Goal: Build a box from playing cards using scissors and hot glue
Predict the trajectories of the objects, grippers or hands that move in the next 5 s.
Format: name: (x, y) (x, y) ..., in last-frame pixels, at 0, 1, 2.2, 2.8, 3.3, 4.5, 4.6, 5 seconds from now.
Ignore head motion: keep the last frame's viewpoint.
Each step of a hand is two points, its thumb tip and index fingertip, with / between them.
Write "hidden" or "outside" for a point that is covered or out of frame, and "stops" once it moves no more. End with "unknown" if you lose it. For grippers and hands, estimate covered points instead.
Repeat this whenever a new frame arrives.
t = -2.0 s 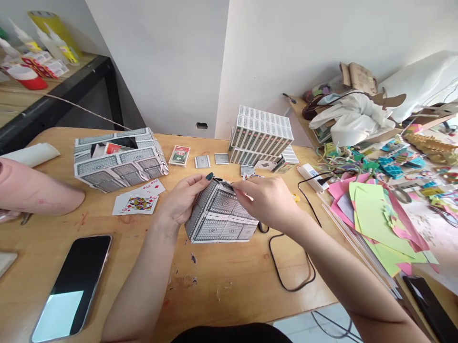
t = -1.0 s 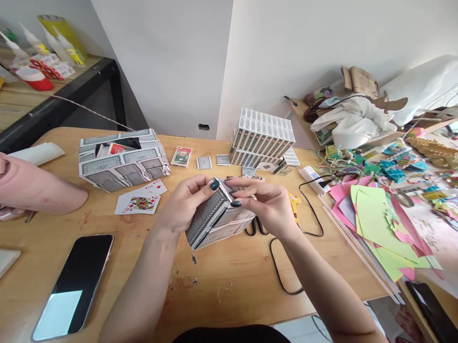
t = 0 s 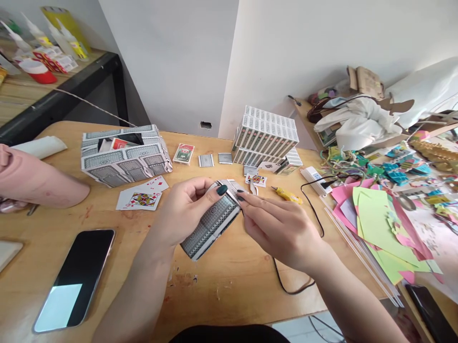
open tray-shaped playing-card box: (213, 219) (215, 216) (217, 188) (214, 192) (216, 194) (214, 183) stops
left hand: (229, 189)/(222, 200) (227, 190)/(223, 199) (221, 187)/(211, 209) (220, 186)/(210, 211) (221, 190)/(212, 217) (213, 200)/(212, 220) (213, 201)/(213, 221) (206, 195)/(209, 213)
right hand: (248, 217)/(236, 214) (248, 206)/(236, 199) (231, 210)/(235, 189) (234, 211)/(237, 192) (235, 216)/(239, 201) (227, 219)/(234, 200) (227, 218)/(234, 201) (233, 212)/(233, 196)

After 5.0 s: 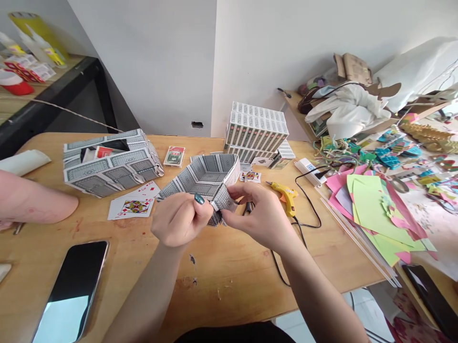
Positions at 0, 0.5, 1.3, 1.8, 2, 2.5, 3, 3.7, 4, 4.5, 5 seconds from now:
open tray-shaped playing-card box: (202, 184) (210, 187) (206, 184) (207, 182) (209, 183) (210, 180) (215, 180) (216, 179) (219, 176) (207, 178) (200, 179)
small patterned playing-card piece: (223, 199) (222, 195) (220, 196) (225, 198) (228, 199) (225, 195) (221, 197) (222, 195) (229, 190) (231, 195) (229, 179)
left hand: (194, 198)/(199, 216) (200, 187)/(201, 208) (207, 190)/(215, 205) (215, 195)/(217, 209) (218, 197)/(216, 211) (217, 192)/(214, 205) (214, 187)/(210, 201) (207, 178)/(214, 197) (216, 203)/(228, 189) (214, 207)/(229, 202) (215, 207)/(221, 203)
right hand: (224, 213)/(224, 196) (220, 208)/(223, 193) (219, 206)/(223, 202) (220, 209)/(229, 204) (225, 210)/(231, 203) (222, 204)/(224, 197) (222, 204)/(222, 197) (225, 210)/(228, 186) (230, 206)/(234, 185) (233, 195)/(234, 192) (232, 177)/(234, 173)

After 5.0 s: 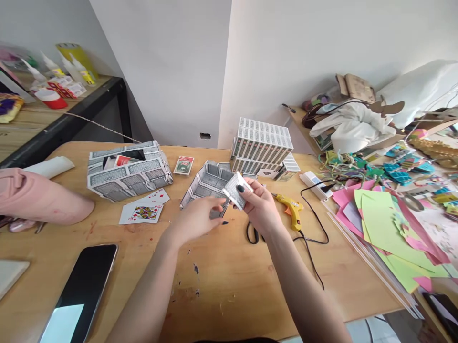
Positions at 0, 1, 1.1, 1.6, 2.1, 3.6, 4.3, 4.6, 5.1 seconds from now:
open tray-shaped playing-card box: (208, 188) (210, 192) (210, 192) (213, 190) (227, 199) (231, 226) (231, 232) (229, 234) (225, 233)
left hand: (222, 216)/(228, 212) (125, 165)/(128, 161) (131, 171)/(134, 162) (226, 217)/(224, 223) (212, 214)/(216, 212) (209, 221)/(208, 228) (212, 219)/(207, 230) (212, 220)/(207, 230) (207, 222)/(204, 228)
right hand: (239, 187)/(241, 184) (244, 206)/(246, 211) (243, 208)/(245, 213) (233, 220)/(228, 218) (230, 223)/(228, 202) (208, 241)/(210, 231) (221, 236)/(226, 237) (229, 224)/(225, 227) (234, 209)/(231, 210)

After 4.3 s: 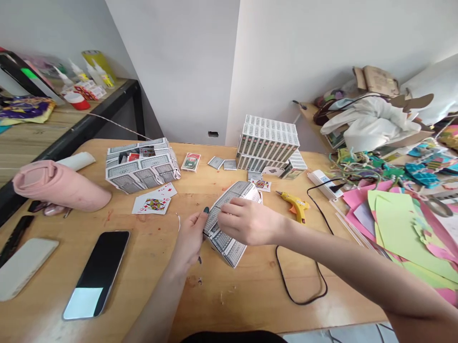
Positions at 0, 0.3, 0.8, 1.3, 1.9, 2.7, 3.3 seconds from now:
open tray-shaped playing-card box: (231, 224) (229, 225) (226, 225) (225, 228) (223, 229) (227, 227) (220, 202)
left hand: (214, 212)/(210, 222) (214, 212)/(209, 222) (210, 215)/(207, 220) (206, 216)/(206, 220) (205, 214)/(204, 219) (210, 212)/(205, 221) (206, 208)/(203, 207)
right hand: (221, 227)/(227, 229) (229, 216)/(225, 219) (235, 203)/(232, 204) (207, 181)/(206, 174) (201, 181)/(195, 182) (223, 211)/(221, 224) (241, 197)/(245, 199)

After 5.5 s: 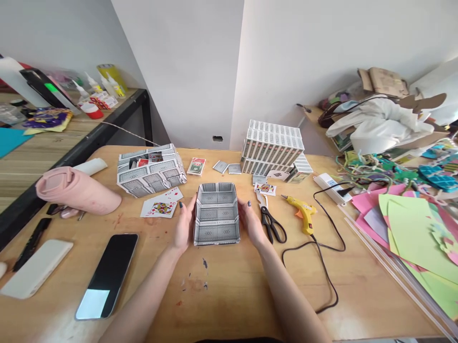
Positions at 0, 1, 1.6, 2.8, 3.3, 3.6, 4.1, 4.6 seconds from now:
open tray-shaped playing-card box: (217, 214) (222, 218) (222, 218) (228, 195) (226, 193) (224, 187) (216, 178) (227, 193)
single playing card with patterned back: hidden hidden (156, 202) (269, 180) (261, 179) (280, 172) (240, 199) (244, 193)
left hand: (184, 202)/(200, 192) (193, 194)/(196, 186) (164, 206)/(168, 209) (215, 185)/(217, 184) (202, 178)/(208, 176) (201, 172)/(205, 176) (200, 175)/(201, 174) (198, 173)/(200, 177)
right hand: (246, 202)/(234, 195) (251, 189)/(238, 183) (253, 192)/(245, 188) (277, 178)/(277, 172) (269, 178)/(270, 172) (278, 179)/(283, 170) (247, 204)/(237, 192) (259, 186)/(260, 176)

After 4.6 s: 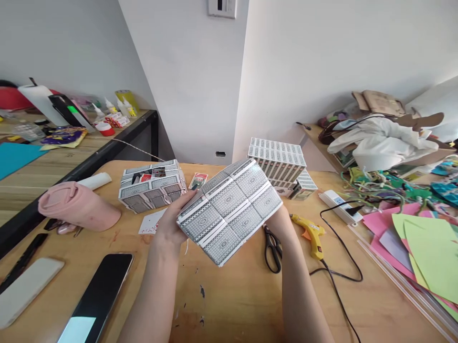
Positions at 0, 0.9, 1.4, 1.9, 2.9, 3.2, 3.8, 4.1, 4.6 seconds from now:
open tray-shaped playing-card box: (229, 211) (220, 198) (209, 200) (214, 206) stops
single playing card with patterned back: (247, 211) (257, 199) (259, 207) (247, 209) (245, 214) (242, 215) stops
left hand: (200, 190)/(202, 194) (215, 206)/(218, 193) (229, 224)/(232, 228) (233, 233)/(231, 237) (234, 234)/(234, 237) (235, 234)/(234, 237) (233, 234)/(234, 236) (234, 231)/(236, 228) (235, 232)/(236, 230)
right hand: (262, 204)/(263, 193) (262, 202)/(267, 193) (266, 202)/(266, 190) (253, 208)/(249, 191) (250, 212)/(243, 201) (248, 213)/(240, 201) (244, 217)/(242, 221) stops

